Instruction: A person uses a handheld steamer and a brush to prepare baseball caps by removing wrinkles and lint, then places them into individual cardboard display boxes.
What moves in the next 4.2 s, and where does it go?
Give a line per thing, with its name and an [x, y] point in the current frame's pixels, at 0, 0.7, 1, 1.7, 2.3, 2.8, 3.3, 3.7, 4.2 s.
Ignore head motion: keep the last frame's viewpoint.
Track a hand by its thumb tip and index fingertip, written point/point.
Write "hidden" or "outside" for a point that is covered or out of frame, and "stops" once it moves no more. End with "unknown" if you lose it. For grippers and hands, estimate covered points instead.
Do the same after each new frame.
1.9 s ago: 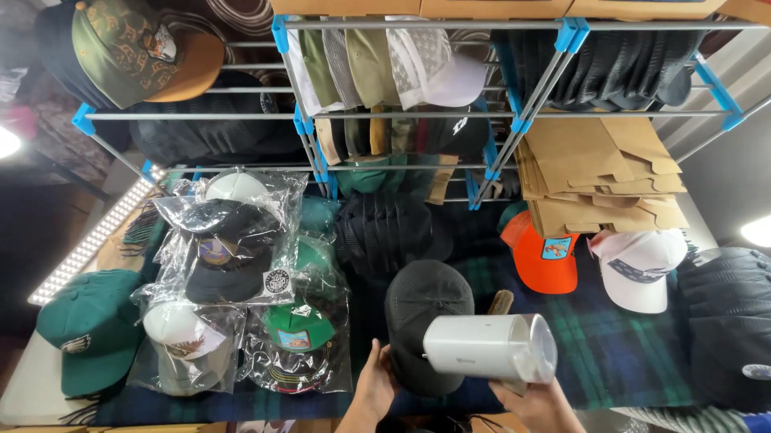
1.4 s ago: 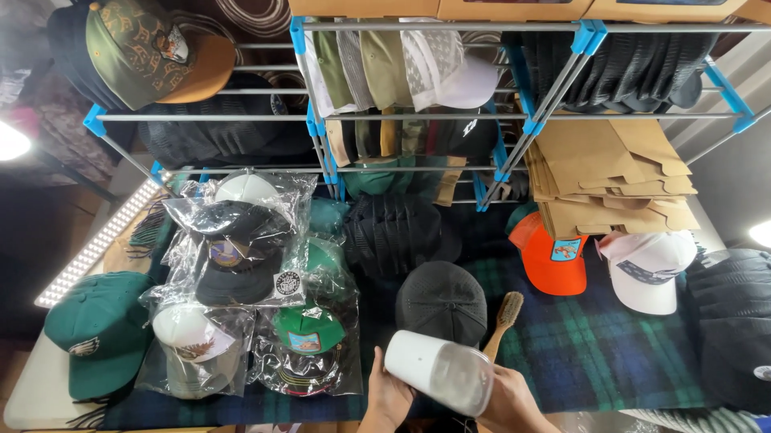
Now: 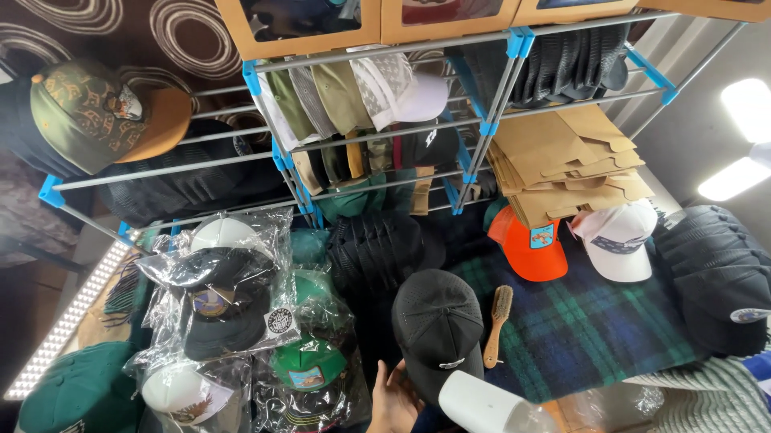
white handheld steamer: hidden [536, 370] [543, 358] [500, 308] [363, 358] [342, 324] [362, 268] [421, 240] [510, 246]
black baseball cap with small white logo: [437, 331] [439, 331] [440, 331] [428, 317] [434, 335] [434, 333] [438, 331] [431, 335] [429, 342]
left hand: [381, 358]/[410, 360] [387, 359]/[413, 357] [389, 361]/[413, 357] [489, 361]/[455, 312] [386, 373]/[381, 373] [356, 341]/[352, 346] [365, 288]/[360, 291] [418, 266]/[409, 266] [493, 269]/[479, 271]

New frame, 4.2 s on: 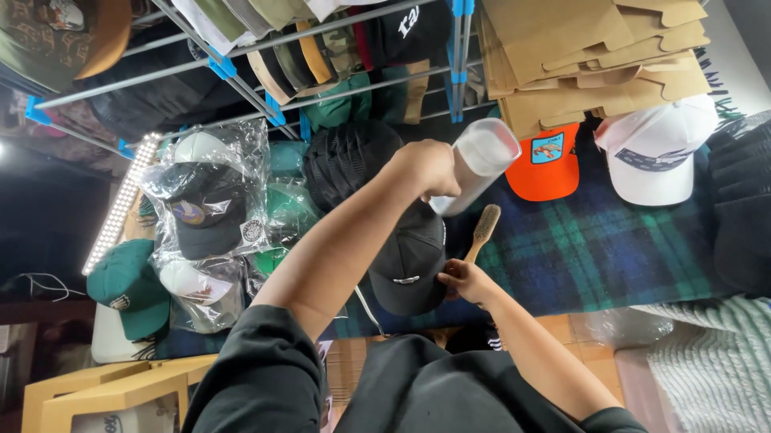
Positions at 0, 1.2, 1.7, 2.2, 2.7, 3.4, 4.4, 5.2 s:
white handheld steamer: [473, 166] [349, 167] [405, 205] [351, 211] [336, 261] [357, 328] [421, 333] [481, 268]
black baseball cap with small white logo: [408, 259] [410, 249] [426, 263] [429, 245] [424, 236] [409, 252] [404, 248] [397, 252]
left hand: [448, 193]/[436, 194] [363, 193]/[348, 196] [403, 243]/[388, 226] [361, 247]/[351, 234] [352, 285]/[352, 287] [381, 328]/[382, 333] [443, 331]/[448, 342] [484, 301]/[446, 279]
right hand: [436, 273]/[440, 272] [446, 274]/[446, 273] [452, 272]/[453, 268] [459, 265]/[460, 252] [431, 186]/[425, 174] [372, 230]/[359, 219] [368, 230]/[356, 217] [380, 222]/[363, 216]

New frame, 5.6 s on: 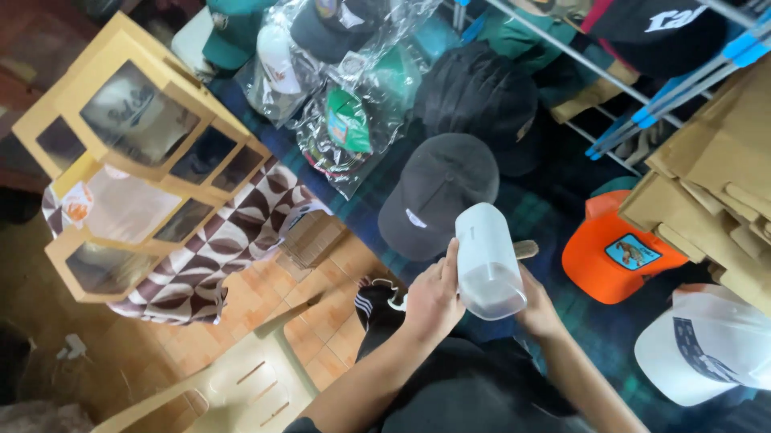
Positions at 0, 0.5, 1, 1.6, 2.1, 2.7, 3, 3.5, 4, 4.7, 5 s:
white handheld steamer: [487, 261] [541, 271] [516, 276] [536, 223] [521, 132] [393, 217] [429, 273] [563, 328] [565, 305] [560, 310] [560, 310]
black baseball cap with small white logo: [436, 192] [436, 192] [451, 196] [451, 207] [459, 210] [468, 200] [460, 214] [440, 212] [430, 211] [441, 206] [446, 214]
left hand: [462, 279]/[457, 239] [473, 225]/[480, 207] [453, 168]/[457, 155] [418, 145]/[427, 141] [404, 156]/[418, 156] [381, 158]/[402, 177] [395, 187]/[403, 202] [399, 190]/[403, 197] [394, 197]/[397, 195] [461, 158]/[473, 141] [455, 141]/[469, 133]
right hand: [493, 298]/[495, 263] [521, 271]/[515, 286] [489, 281]/[496, 293] [500, 236]/[505, 252] [496, 141]/[509, 145] [387, 237]/[412, 191] [429, 273]/[450, 258] [547, 322]/[537, 325] [536, 303]/[533, 329] [467, 175]/[484, 153] [492, 182]/[502, 167]

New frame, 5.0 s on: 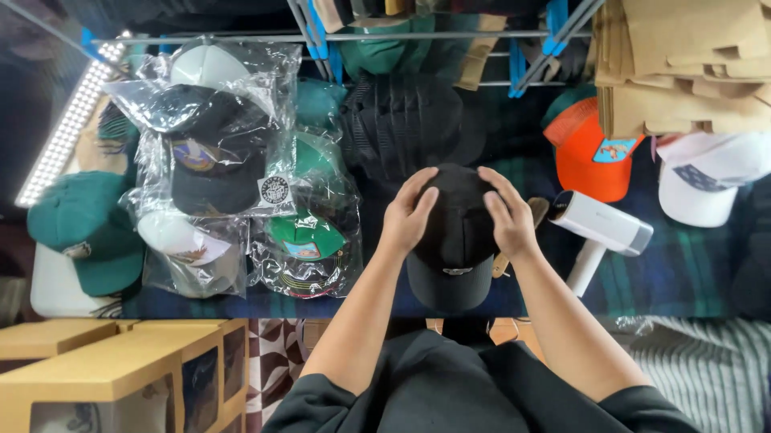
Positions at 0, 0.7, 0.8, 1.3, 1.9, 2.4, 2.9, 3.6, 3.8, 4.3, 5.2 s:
wooden brush: [534, 214] [541, 221] [559, 209] [505, 193] [443, 235] [406, 270] [387, 176] [505, 259] [489, 171] [501, 270] [517, 301]
left hand: [434, 188]/[435, 169] [465, 227]/[407, 191] [465, 231]/[407, 191] [456, 249]/[400, 211] [457, 261]/[394, 221] [436, 281]/[424, 266] [433, 287]/[425, 277] [431, 278]/[419, 264] [434, 278]/[422, 262] [427, 277]/[416, 260] [375, 251]/[409, 268]
right hand: [487, 192]/[480, 172] [535, 244]/[533, 231] [548, 234]/[556, 217] [524, 211]/[509, 189] [474, 230]/[450, 219] [423, 250]/[434, 245] [425, 165]/[410, 157] [508, 284]/[508, 267] [496, 199]/[498, 178] [503, 300]/[513, 278] [518, 334]/[519, 314]

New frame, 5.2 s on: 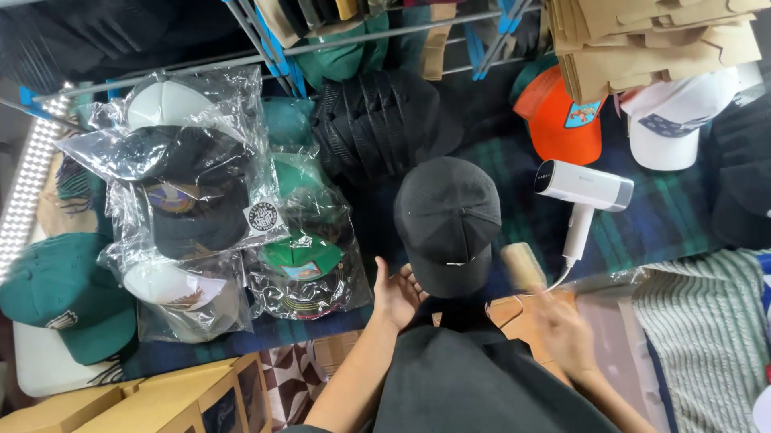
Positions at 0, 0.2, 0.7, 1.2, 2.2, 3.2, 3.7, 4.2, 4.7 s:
black baseball cap with small white logo: [447, 225] [445, 223] [447, 231] [448, 223] [466, 224] [457, 224] [449, 227] [448, 227] [453, 220]
wooden brush: [529, 277] [499, 257] [445, 174] [436, 150] [532, 218] stops
left hand: [378, 257]/[416, 267] [415, 261]/[411, 265] [417, 262]/[416, 254] [400, 268]/[405, 259] [435, 202]/[428, 182] [398, 193]/[402, 177] [406, 252]/[425, 258] [444, 270]/[418, 255] [482, 257]/[405, 250]
right hand: [536, 309]/[532, 289] [514, 291]/[516, 269] [465, 186]/[481, 189] [449, 144]/[431, 142] [498, 193]/[491, 167] [494, 178]/[475, 166] [488, 236]/[479, 229] [495, 232]/[489, 228] [411, 158]/[419, 162]

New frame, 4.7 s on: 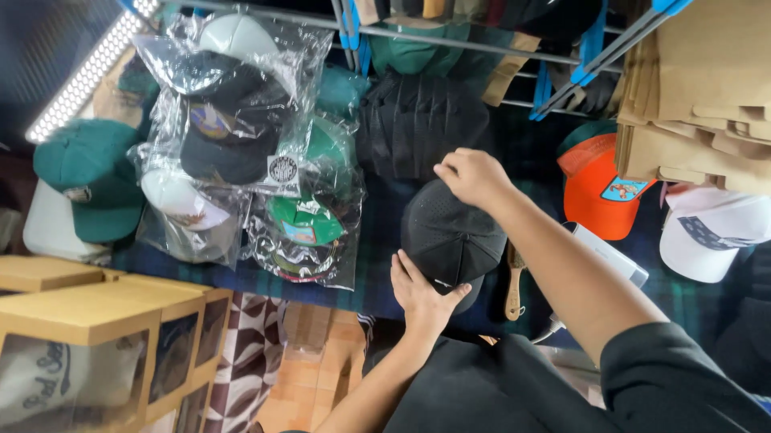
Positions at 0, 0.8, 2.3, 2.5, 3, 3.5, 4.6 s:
black baseball cap with small white logo: [453, 241] [455, 234] [458, 242] [458, 241] [457, 240] [452, 247] [469, 246]
left hand: [467, 286]/[398, 250] [474, 287]/[401, 255] [420, 232]/[412, 201] [422, 228]/[416, 199] [447, 192]/[453, 175] [399, 219]/[402, 208] [412, 238]/[404, 196]
right hand: [437, 167]/[443, 174] [433, 157]/[435, 179] [505, 211]/[498, 190] [497, 223]/[498, 194] [482, 207]/[481, 181] [506, 239]/[503, 223] [521, 254]/[531, 203]

